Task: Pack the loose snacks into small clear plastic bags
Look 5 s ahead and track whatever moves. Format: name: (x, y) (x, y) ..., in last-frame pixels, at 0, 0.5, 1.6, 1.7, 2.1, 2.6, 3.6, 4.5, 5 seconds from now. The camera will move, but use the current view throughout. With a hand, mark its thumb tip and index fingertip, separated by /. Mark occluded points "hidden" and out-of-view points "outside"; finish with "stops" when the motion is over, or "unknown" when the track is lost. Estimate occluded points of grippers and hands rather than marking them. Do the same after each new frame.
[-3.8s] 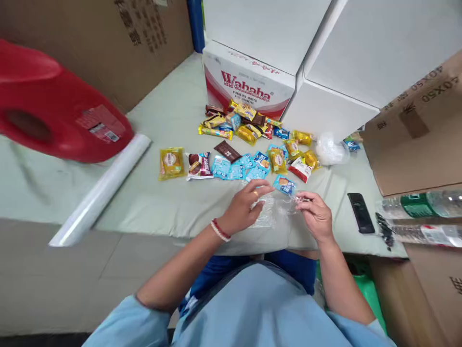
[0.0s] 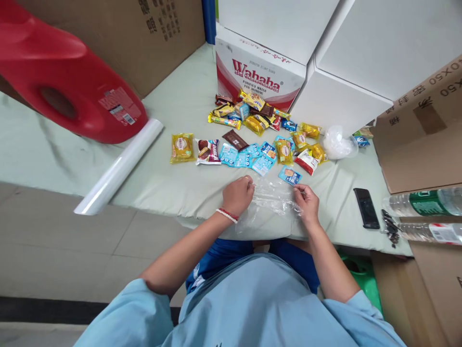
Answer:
clear plastic sheet: (271, 204) (260, 202) (269, 201) stops
brown chocolate bar: (266, 111) (266, 111) (266, 111) (266, 111) (263, 123) (246, 130) (305, 227) (263, 192) (262, 196)
dark brown chocolate packet: (235, 140) (235, 140) (235, 140) (235, 140) (235, 140) (235, 140) (303, 226) (263, 192) (262, 196)
left hand: (253, 186)/(252, 184) (236, 167)/(234, 168) (258, 188)/(261, 177) (258, 188)/(261, 177) (256, 187)/(261, 178) (255, 187)/(261, 177) (262, 203)/(258, 178) (261, 212)/(254, 180) (254, 207)/(254, 184)
right hand: (295, 189)/(294, 188) (294, 185)/(293, 184) (286, 146)/(283, 142) (276, 125)/(274, 119) (262, 133)/(266, 126) (242, 138)/(250, 139) (307, 237)/(306, 232) (266, 200)/(265, 186) (265, 204)/(258, 188)

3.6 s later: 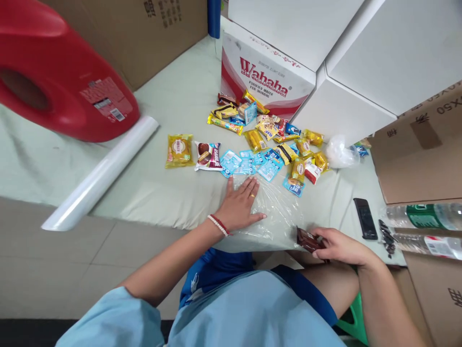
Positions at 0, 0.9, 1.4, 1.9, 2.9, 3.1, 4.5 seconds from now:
clear plastic sheet: (274, 214) (274, 214) (274, 214) (263, 220) (262, 201) (260, 198) (267, 207)
brown chocolate bar: (310, 241) (268, 202) (266, 206) stops
dark brown chocolate packet: (309, 239) (267, 202) (265, 206) hidden hidden hidden hidden
left hand: (266, 214)/(262, 186) (265, 223)/(258, 189) (258, 218)/(259, 193) (228, 233)/(248, 227) (212, 202)/(211, 196) (253, 226)/(270, 220) (238, 200)/(245, 199)
right hand: (314, 252)/(312, 246) (270, 211)/(269, 195) (269, 214)/(262, 197) (296, 248)/(287, 236) (298, 185)/(296, 184) (273, 180)/(271, 169) (271, 219)/(255, 214)

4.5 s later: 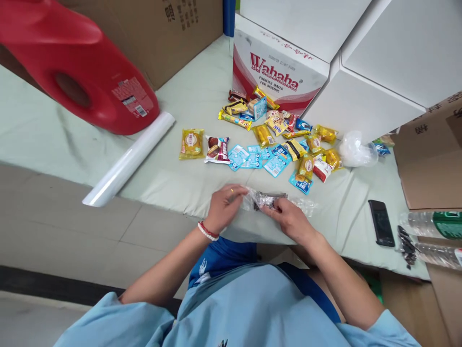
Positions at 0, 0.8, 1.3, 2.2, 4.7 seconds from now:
clear plastic sheet: (271, 201) (280, 200) (284, 201) (269, 198) hidden
left hand: (242, 192)/(250, 191) (276, 207)/(278, 198) (274, 209)/(277, 197) (267, 203)/(264, 196) (235, 197)/(240, 194)
right hand: (274, 213)/(259, 207) (279, 208)/(271, 205) (296, 203)/(296, 205) (275, 199)/(271, 194) (355, 146)/(351, 147)

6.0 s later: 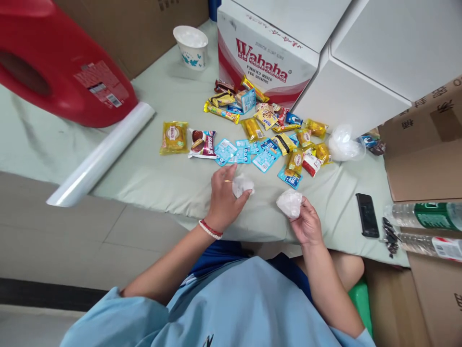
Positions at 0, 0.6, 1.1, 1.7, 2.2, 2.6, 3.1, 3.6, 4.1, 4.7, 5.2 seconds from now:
yellow cake packet: (174, 137) (174, 137) (174, 137) (173, 135) (253, 120) stops
maroon and white chocolate pie packet: (203, 144) (203, 144) (203, 144) (203, 144) (270, 123) stops
crumpled clear plastic bag: (289, 202) (263, 207) (263, 203) (309, 194) (287, 163) (309, 156) (317, 178) (308, 178) (255, 165) (312, 159) (367, 153)
folded clear plastic bag: (243, 185) (263, 200) stops
white paper cup: (191, 46) (191, 46) (191, 46) (191, 46) (191, 46) (191, 46) (166, 52) (251, 146) (263, 158) (265, 161) (280, 163)
wad of clear plastic bags: (191, 39) (191, 39) (191, 39) (191, 39) (191, 39) (191, 39) (191, 39) (251, 145) (256, 163) (266, 165) (374, 124)
left hand: (251, 188)/(241, 171) (261, 204)/(254, 209) (255, 203)/(246, 205) (189, 139)/(165, 127) (271, 147)/(262, 119) (239, 132)/(233, 111) (182, 80)/(181, 75) (243, 171)/(245, 172) (245, 178)/(259, 170) (243, 177)/(254, 162) (246, 177)/(259, 166)
right hand: (298, 202)/(297, 202) (284, 207)/(281, 206) (288, 201)/(282, 194) (312, 199)/(313, 200) (291, 157)/(290, 160) (313, 160)/(311, 158) (318, 182)/(318, 182) (309, 174)/(309, 165) (259, 175)/(259, 165) (272, 175)/(270, 162) (381, 127)/(375, 127)

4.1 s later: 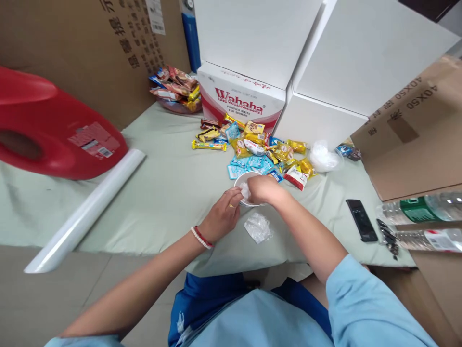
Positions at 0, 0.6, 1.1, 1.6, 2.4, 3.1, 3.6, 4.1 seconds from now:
crumpled clear plastic bag: (245, 190) (297, 176) (343, 164) hidden hidden hidden (334, 233) (334, 232)
white paper cup: (248, 189) (252, 191) (265, 188) (265, 188) (357, 198) hidden hidden hidden
wad of clear plastic bags: (245, 190) (255, 193) (342, 141) (318, 154) (322, 154) stops
pink translucent bowl: (178, 99) (178, 99) (178, 99) (178, 99) (178, 99) (178, 99) (177, 98) (176, 124)
bunch of assorted wrapped snacks: (175, 85) (175, 85) (175, 85) (175, 85) (175, 85) (175, 85) (175, 85) (173, 114)
left hand: (237, 206)/(249, 196) (236, 205)/(243, 189) (238, 204)/(249, 192) (237, 200)/(244, 195) (235, 200)/(239, 198) (206, 178)/(210, 177) (199, 109)/(194, 100) (189, 143)/(184, 141)
right hand: (251, 199)/(250, 189) (262, 198)/(259, 186) (347, 142)/(343, 142) (317, 148)/(327, 155) (366, 192)/(369, 196) (329, 220)/(327, 217) (326, 227)/(328, 224) (328, 228)/(328, 225)

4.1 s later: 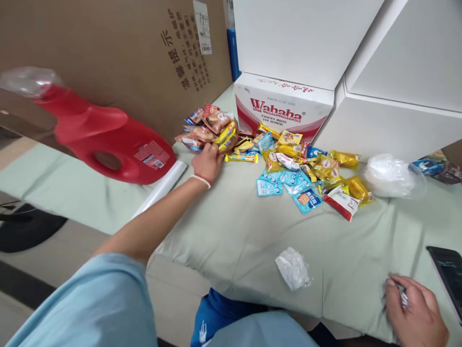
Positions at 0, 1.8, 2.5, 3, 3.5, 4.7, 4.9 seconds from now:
crumpled clear plastic bag: (399, 294) hidden hidden (351, 247) (304, 265) (320, 293) (323, 280)
pink translucent bowl: (209, 140) outside outside outside stops
bunch of assorted wrapped snacks: (209, 128) (281, 161) stops
left hand: (222, 155)/(218, 152) (348, 262)/(355, 269) (288, 266)/(289, 264) (279, 256)/(278, 248) (294, 264)/(284, 258) (320, 267)/(308, 272) (299, 261)/(292, 263)

